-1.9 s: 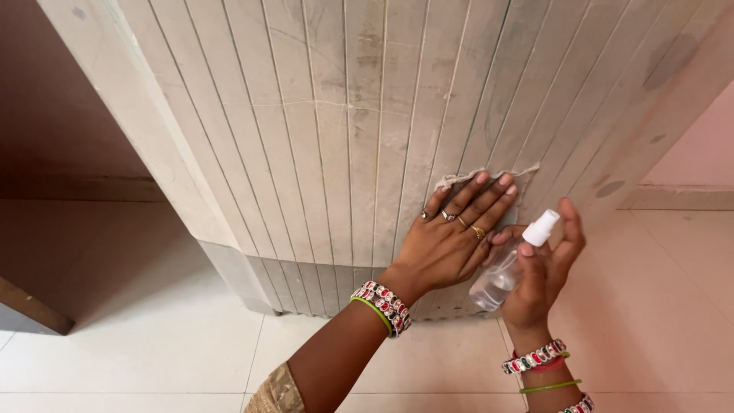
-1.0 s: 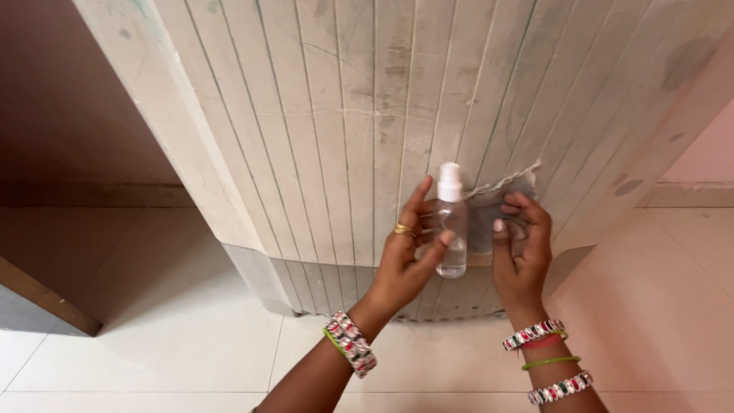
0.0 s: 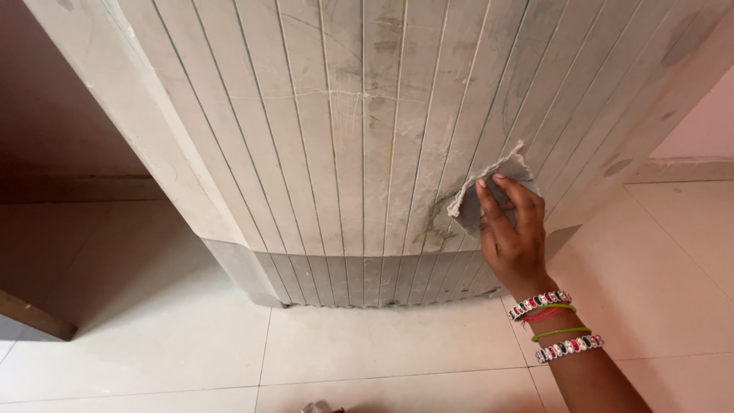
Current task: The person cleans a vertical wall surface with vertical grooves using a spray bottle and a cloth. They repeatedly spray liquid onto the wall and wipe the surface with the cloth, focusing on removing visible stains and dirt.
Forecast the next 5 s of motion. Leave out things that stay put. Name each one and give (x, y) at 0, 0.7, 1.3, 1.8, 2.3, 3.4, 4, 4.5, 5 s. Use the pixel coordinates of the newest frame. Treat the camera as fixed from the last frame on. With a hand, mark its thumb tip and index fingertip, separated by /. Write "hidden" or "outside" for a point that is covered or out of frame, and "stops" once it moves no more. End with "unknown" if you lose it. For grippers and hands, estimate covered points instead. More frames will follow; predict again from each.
clear spray bottle with white nozzle: hidden (334, 318) (320, 321) (274, 290) (329, 172) (337, 174) stops
gray cleaning cloth: (493, 193) (509, 165) (408, 170) (528, 101) (412, 170) (488, 189) (438, 216) (618, 136) (428, 198)
left hand: (370, 393)/(390, 375) (319, 281)/(334, 254) (305, 289)/(316, 262) (269, 258)/(234, 219) (355, 170)/(313, 112) (359, 170)/(321, 123) stops
right hand: (489, 212)/(476, 184) (518, 163)/(524, 125) (370, 201)/(393, 153) (486, 121)/(556, 66) (373, 199)/(391, 154) (447, 210)/(485, 169) (400, 233)/(418, 201) (611, 136)/(679, 115) (389, 215)/(413, 170)

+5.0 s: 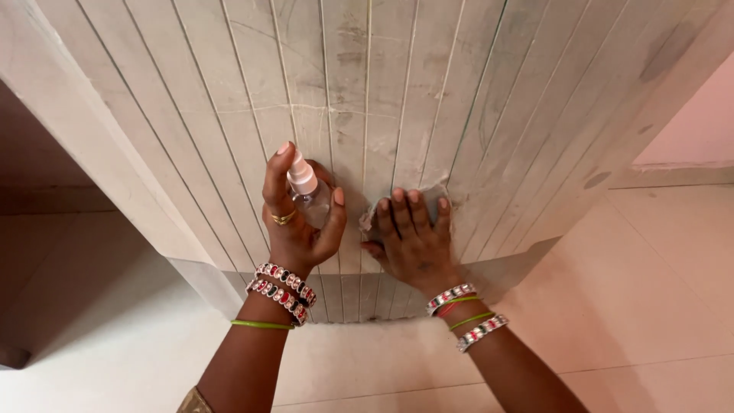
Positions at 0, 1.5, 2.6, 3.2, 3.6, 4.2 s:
clear spray bottle with white nozzle: (310, 195) (312, 198) (315, 199) (317, 203) (308, 212) (210, 274)
gray cleaning cloth: (407, 216) (626, 120) (560, 196) (483, 286) (511, 229) (366, 246)
left hand: (334, 187)/(287, 147) (336, 193)/(290, 155) (339, 194)/(291, 156) (341, 199)/(295, 160) (327, 211)/(288, 171) (244, 274)/(176, 244)
right hand: (368, 232)/(391, 188) (624, 118)/(679, 94) (581, 187)/(612, 177) (496, 275)/(511, 287) (517, 227)/(557, 223) (336, 277)/(343, 231)

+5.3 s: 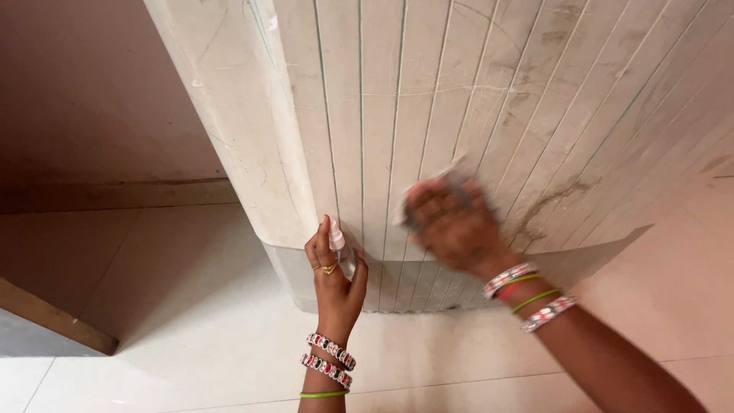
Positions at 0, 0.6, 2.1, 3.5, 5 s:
clear spray bottle with white nozzle: (342, 250) (333, 252) hidden (359, 246) (366, 240)
gray cleaning cloth: (442, 201) (345, 104) (320, 138) (446, 76) (453, 250)
left hand: (357, 256)/(325, 216) (351, 257)/(311, 219) (483, 352)/(450, 310) (363, 247)/(354, 207) (370, 249)/(363, 206)
right hand: (411, 231)/(412, 188) (316, 140)/(297, 109) (296, 171)/(273, 149) (418, 103)/(399, 59) (431, 266)/(416, 251)

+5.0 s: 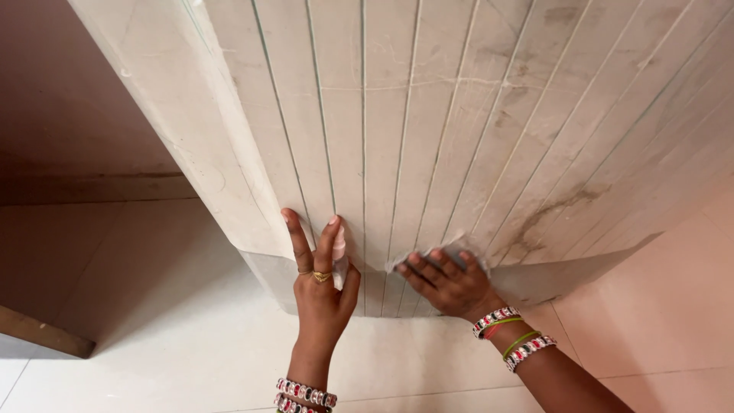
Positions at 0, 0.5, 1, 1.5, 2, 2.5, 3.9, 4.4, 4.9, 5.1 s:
clear spray bottle with white nozzle: (339, 255) (341, 264) (338, 261) (340, 261) (341, 260) (344, 257) (336, 259) (334, 264) (328, 248) (322, 258)
gray cleaning cloth: (442, 262) (558, 229) (484, 252) (546, 253) (538, 243) (530, 288) (456, 251) (402, 307) (362, 273) (291, 277)
left hand: (346, 263)/(334, 218) (347, 267)/(338, 222) (345, 266)/(336, 224) (346, 268)/(338, 225) (350, 266)/(339, 224) (351, 261)/(344, 222) (345, 257)/(331, 225) (341, 262)/(326, 228) (328, 262)/(319, 220) (326, 268)/(311, 226)
right hand: (417, 279)/(400, 263) (521, 241)/(529, 207) (448, 266)/(458, 241) (526, 258)/(577, 231) (521, 247)/(573, 223) (545, 282)/(567, 282) (411, 264)/(443, 242) (393, 327)/(369, 309) (321, 291)/(310, 265) (304, 298)/(294, 278)

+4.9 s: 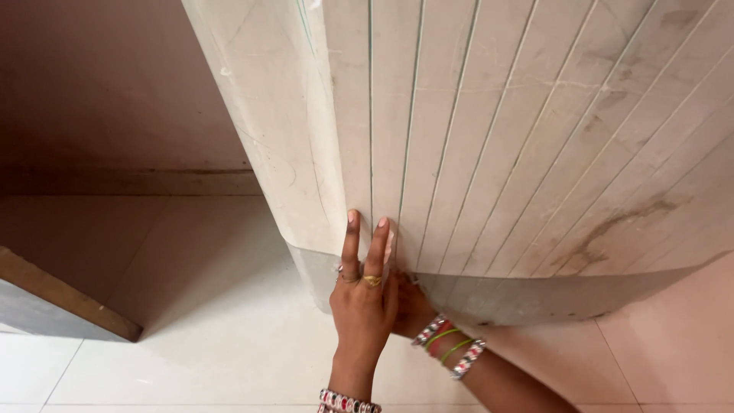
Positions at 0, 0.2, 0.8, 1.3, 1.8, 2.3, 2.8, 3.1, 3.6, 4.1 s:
clear spray bottle with white nozzle: (389, 252) (384, 263) (386, 270) (333, 273) (323, 277) (376, 263) (350, 283) (353, 286) (373, 290) (482, 262)
gray cleaning cloth: (407, 282) (334, 281) (473, 251) (332, 72) (370, 269) outside (424, 249) (514, 44) (423, 239) outside
left hand: (386, 267)/(385, 223) (384, 273)/(378, 228) (394, 276)/(381, 226) (360, 266)/(302, 220) (346, 274)/(289, 229) (390, 268)/(356, 219) (371, 280)/(332, 235) (372, 283)/(337, 234) (394, 286)/(359, 240) (503, 249)/(479, 204)
right hand: (365, 297)/(356, 270) (347, 303)/(337, 282) (454, 275)/(424, 256) (299, 138)/(260, 83) (371, 297)/(351, 278) (539, 35)/outside (415, 278)/(377, 260) (419, 134)/(424, 42) (409, 273)/(381, 248) (723, 77)/outside

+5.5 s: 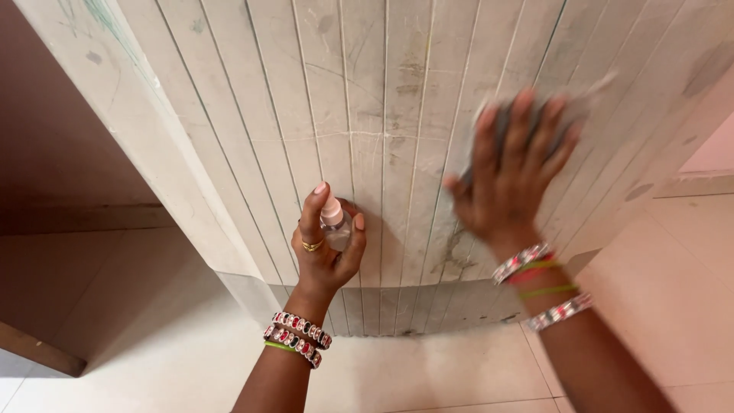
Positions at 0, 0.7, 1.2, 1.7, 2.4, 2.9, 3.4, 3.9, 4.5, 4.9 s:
clear spray bottle with white nozzle: (337, 226) (476, 204) (470, 204) (473, 204) (472, 206) stops
gray cleaning cloth: (528, 128) (625, 99) (540, 244) (636, 117) (533, 296) (640, 195) (685, 129) (530, 298) (702, 131) (600, 177)
left hand: (357, 214)/(324, 184) (494, 211)/(500, 159) (486, 208)/(481, 159) (486, 205)/(483, 156) (482, 208)/(480, 163) (488, 208)/(487, 156) (485, 209)/(487, 162) (483, 209)/(483, 168) (489, 211)/(490, 165) (489, 209)/(489, 164)
right hand: (452, 177)/(493, 110) (561, 133)/(613, 65) (495, 257)/(528, 226) (567, 149)/(625, 95) (566, 281)/(576, 277) (710, 181)/(703, 161) (683, 133)/(731, 97) (556, 282)/(568, 282) outside (587, 188)/(635, 160)

